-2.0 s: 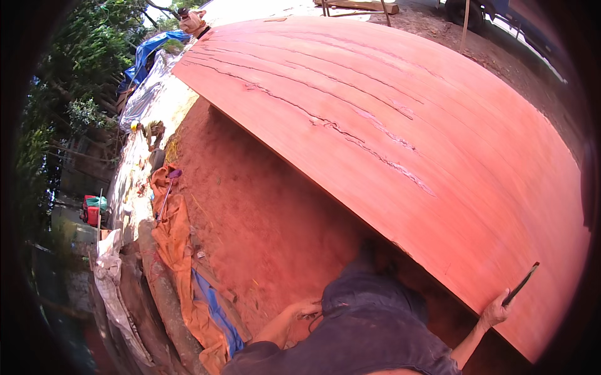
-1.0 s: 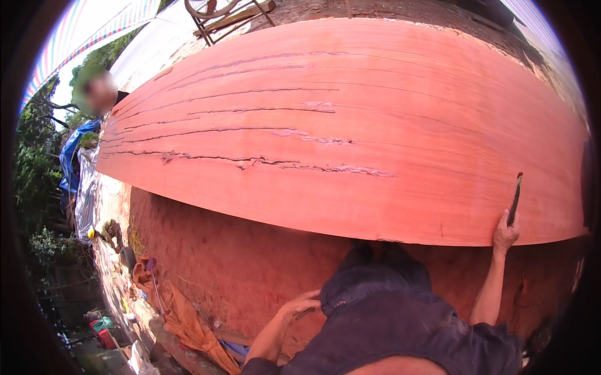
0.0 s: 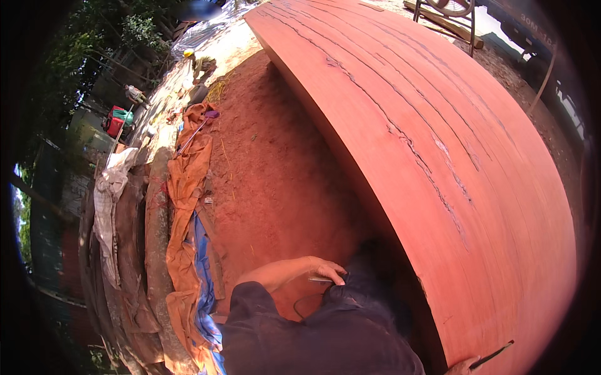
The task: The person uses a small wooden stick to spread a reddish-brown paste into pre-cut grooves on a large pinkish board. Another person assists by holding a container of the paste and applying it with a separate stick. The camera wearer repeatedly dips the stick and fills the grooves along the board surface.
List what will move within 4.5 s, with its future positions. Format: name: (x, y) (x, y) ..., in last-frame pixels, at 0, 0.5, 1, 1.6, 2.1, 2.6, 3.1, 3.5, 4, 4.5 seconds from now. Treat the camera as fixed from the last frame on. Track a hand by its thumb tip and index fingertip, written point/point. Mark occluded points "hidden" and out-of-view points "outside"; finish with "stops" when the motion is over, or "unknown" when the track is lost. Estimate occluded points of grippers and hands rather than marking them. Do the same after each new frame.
flat bamboo stick with dark bark side: (491, 355) (507, 346) (493, 355) (493, 354) (502, 346) (504, 343) (500, 345) (493, 352) (483, 355) (504, 305)
left hand: (344, 284)/(346, 275) (345, 269)/(342, 272) (321, 276)/(326, 272) (330, 283)/(331, 272) (327, 285)/(331, 273) (324, 288)/(331, 276) (323, 279)/(327, 276) (329, 273)/(325, 268) (303, 216)/(311, 216) (316, 158)/(320, 167)
right hand: (480, 355)/(481, 359) (485, 356)/(484, 359) (482, 355)/(480, 359) (483, 354)/(479, 358) (485, 350)/(482, 353) (484, 353)/(483, 355) (484, 352)/(484, 353) (484, 351)/(484, 353) (474, 354)/(469, 359) (495, 324)/(493, 319)

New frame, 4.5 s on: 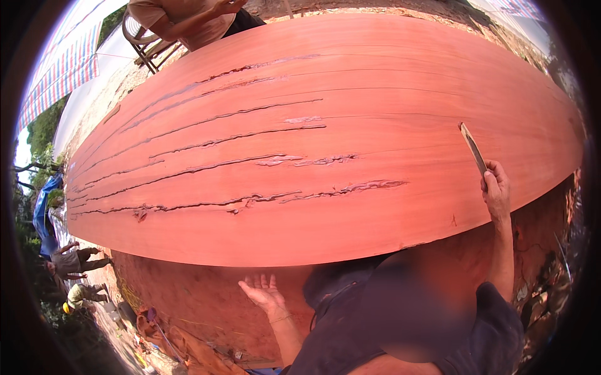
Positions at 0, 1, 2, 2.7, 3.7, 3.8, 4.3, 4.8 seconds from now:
flat bamboo stick with dark bark side: (474, 151) (288, 68) (274, 74) (290, 71) (298, 61) (301, 59) (301, 60) (294, 64)
right hand: (487, 170)/(480, 168) (310, 77)/(303, 70) (289, 90)/(286, 79) (306, 81)/(297, 79) (318, 66)/(308, 60) (321, 64)/(310, 58) (319, 64)/(312, 61) (312, 69)/(303, 63)

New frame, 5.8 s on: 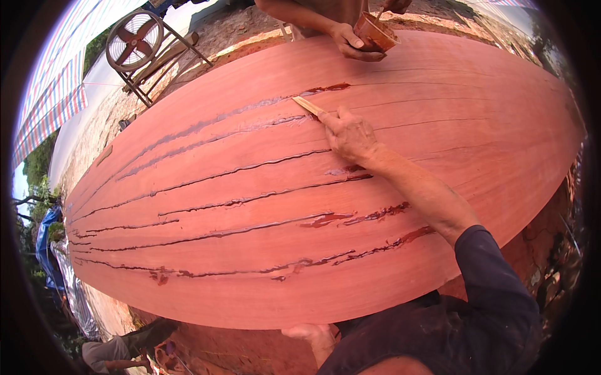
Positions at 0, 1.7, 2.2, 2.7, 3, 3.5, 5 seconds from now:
flat bamboo stick with dark bark side: (311, 107) (305, 103) (365, 181) hidden hidden hidden (537, 229)
right hand: (327, 125)/(321, 114) (324, 108)/(318, 99) (392, 195)/(377, 186) (542, 270)/(542, 263) (544, 246)/(541, 243) (548, 219)/(543, 221) (533, 241)/(531, 234)

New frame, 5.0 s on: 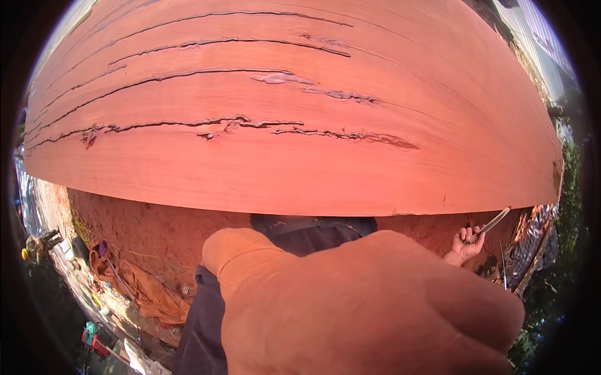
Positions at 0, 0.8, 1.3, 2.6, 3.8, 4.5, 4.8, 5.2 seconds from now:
flat bamboo stick with dark bark side: (491, 224) (480, 177) (471, 188) (472, 185) (465, 172) (459, 175) stops
left hand: outside (252, 192)/(241, 188) (260, 185)/(251, 185) (261, 185)/(258, 184) (258, 166)/(260, 164) (227, 168)/(225, 176) (218, 173)/(223, 177) (218, 173)/(220, 178)
right hand: (483, 233)/(483, 224) (471, 195)/(473, 186) (465, 199)/(462, 197) (467, 200)/(462, 198) (456, 187)/(452, 185) (453, 193)/(451, 189) stops

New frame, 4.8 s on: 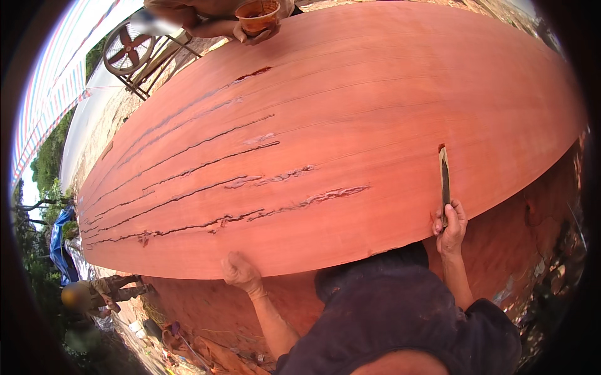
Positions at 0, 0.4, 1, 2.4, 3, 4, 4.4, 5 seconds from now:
flat bamboo stick with dark bark side: (444, 183) (446, 183) (451, 172) (403, 136) (411, 129) (387, 148) (397, 146) (391, 154)
left hand: (230, 254)/(237, 256) (231, 254)/(237, 257) (243, 249)/(245, 250) (287, 251)/(273, 242) (290, 241)/(279, 237) (277, 250)/(273, 244) stops
right hand: (448, 204)/(445, 202) (451, 203)/(447, 201) (453, 193)/(450, 189) (416, 164)/(412, 160) (424, 149)/(419, 140) (404, 170)/(396, 167) (416, 168)/(407, 161) (411, 175)/(401, 168)

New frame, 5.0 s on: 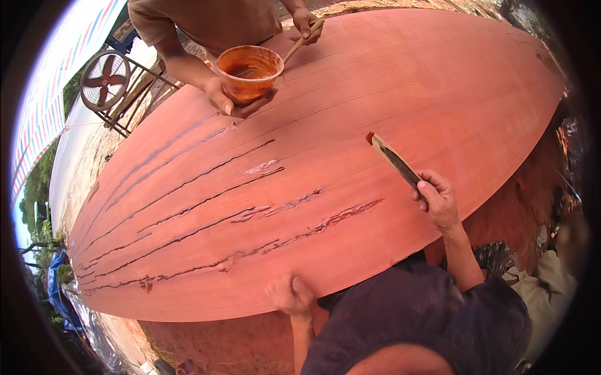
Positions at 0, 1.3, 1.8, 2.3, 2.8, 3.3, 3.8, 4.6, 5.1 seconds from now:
flat bamboo stick with dark bark side: (398, 164) (348, 114) (312, 85) (303, 81) (300, 92) (289, 90) (284, 93) (311, 83) (306, 81)
right hand: (420, 181)/(409, 176) (373, 126)/(364, 118) (332, 90)/(326, 85) (318, 84)/(313, 79) (319, 97)/(312, 93) (312, 95)/(305, 88) (311, 101)/(298, 93) (335, 90)/(326, 82) (323, 83)/(316, 81)

